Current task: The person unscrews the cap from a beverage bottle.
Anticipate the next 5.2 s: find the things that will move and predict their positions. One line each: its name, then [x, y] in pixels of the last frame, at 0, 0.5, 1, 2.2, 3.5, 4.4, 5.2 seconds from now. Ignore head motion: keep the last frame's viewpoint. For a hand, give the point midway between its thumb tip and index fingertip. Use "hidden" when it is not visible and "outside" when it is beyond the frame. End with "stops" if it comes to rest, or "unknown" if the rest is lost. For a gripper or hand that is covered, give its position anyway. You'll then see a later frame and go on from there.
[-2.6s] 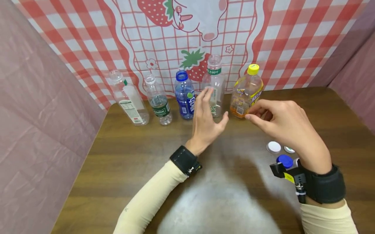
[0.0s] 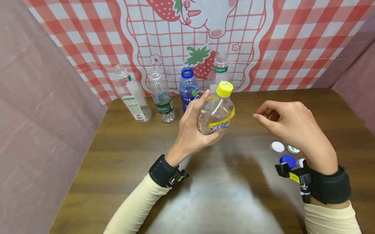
yellow-labeled iced tea bottle: [216, 115] [213, 110] [219, 119] [220, 123] stops
yellow bottle cap: [225, 88] [225, 86] [241, 106] [245, 113] [244, 115] [245, 114] [244, 112]
left hand: [218, 112] [216, 111] [223, 122] [225, 127] stops
right hand: [258, 118] [250, 114] [251, 108] [251, 117] [254, 115] [254, 111] [247, 112]

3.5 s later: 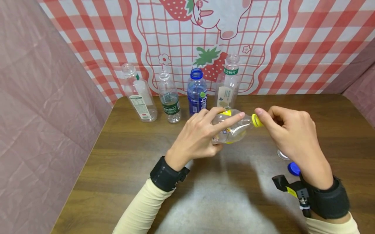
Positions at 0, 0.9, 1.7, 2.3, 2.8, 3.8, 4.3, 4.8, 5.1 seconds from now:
yellow bottle cap: [258, 120] [259, 119] [258, 117] [258, 118] [256, 115] [259, 117] [258, 117] [262, 115] [285, 120]
left hand: [236, 129] [235, 130] [233, 130] [234, 129] [231, 127] [234, 128] [233, 128] [231, 127] [229, 125]
right hand: [266, 120] [267, 116] [259, 117] [265, 116] [259, 115] [266, 117] [261, 118] [263, 118] [286, 123]

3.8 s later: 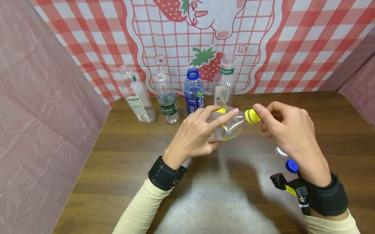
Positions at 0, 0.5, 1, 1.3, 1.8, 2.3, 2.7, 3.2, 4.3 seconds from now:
yellow-labeled iced tea bottle: [224, 124] [224, 125] [225, 123] [224, 121] [226, 122] [225, 121] [225, 121] [214, 112] [263, 97]
yellow bottle cap: [254, 116] [254, 116] [257, 114] [280, 118] [291, 137] [290, 141] stops
left hand: [231, 127] [229, 127] [228, 126] [226, 124] [228, 125] [227, 123] [227, 123] [217, 114] [267, 93]
right hand: [262, 115] [256, 117] [259, 116] [281, 121] [291, 137] [290, 141] [288, 131] [251, 126] [302, 115]

